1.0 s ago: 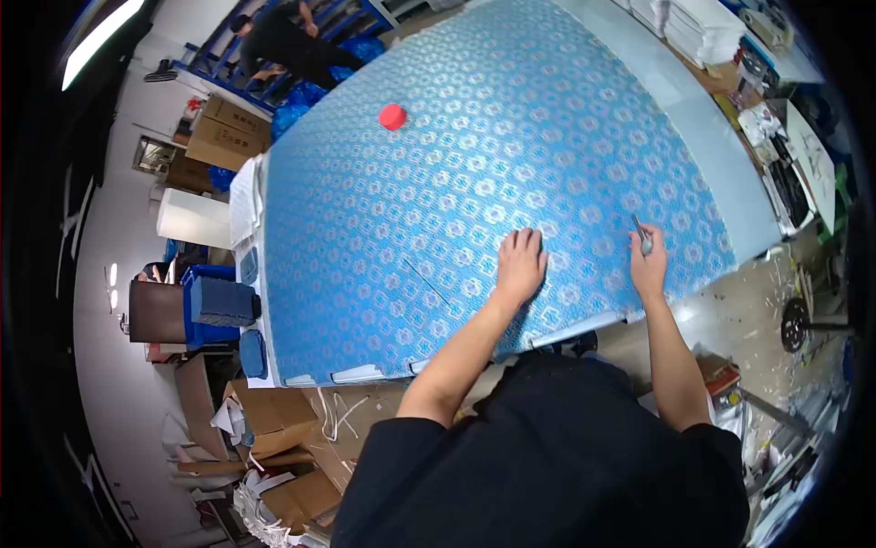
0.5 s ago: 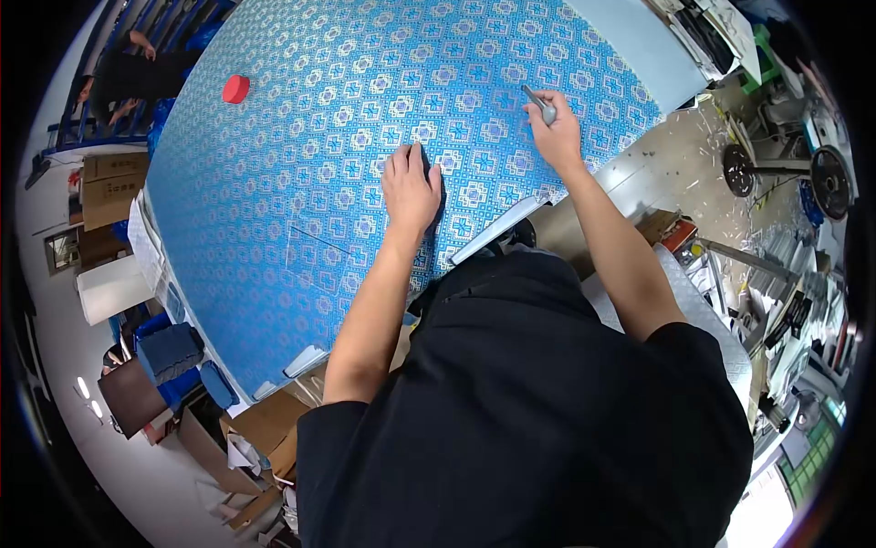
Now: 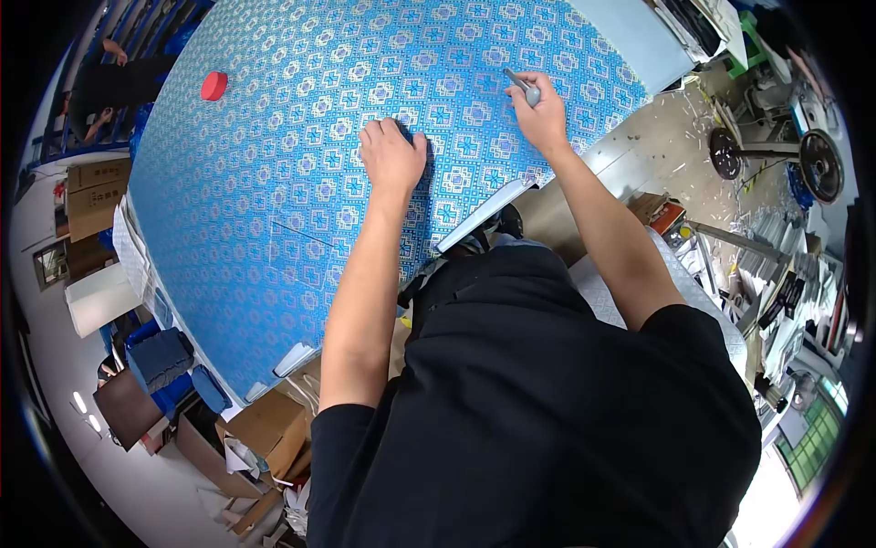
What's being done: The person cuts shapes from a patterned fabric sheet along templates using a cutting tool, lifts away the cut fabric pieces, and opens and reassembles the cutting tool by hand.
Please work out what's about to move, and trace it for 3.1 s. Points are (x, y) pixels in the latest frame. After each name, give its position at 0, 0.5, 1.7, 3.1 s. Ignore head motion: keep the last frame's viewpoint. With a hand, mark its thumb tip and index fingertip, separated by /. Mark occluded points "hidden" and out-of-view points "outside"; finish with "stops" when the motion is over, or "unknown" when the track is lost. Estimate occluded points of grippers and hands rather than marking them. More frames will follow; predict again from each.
grey metal cutting tool: (524, 89) (526, 89) (525, 86) (358, 238)
blue patterned fabric piece: (452, 134) (414, 194) hidden hidden
left hand: (418, 134)/(391, 126) (402, 192)/(384, 176) (333, 286)/(298, 284) (319, 289)/(291, 270)
right hand: (514, 89)/(517, 79) (513, 90)/(518, 79) (513, 88)/(515, 78) (358, 265)/(356, 248)

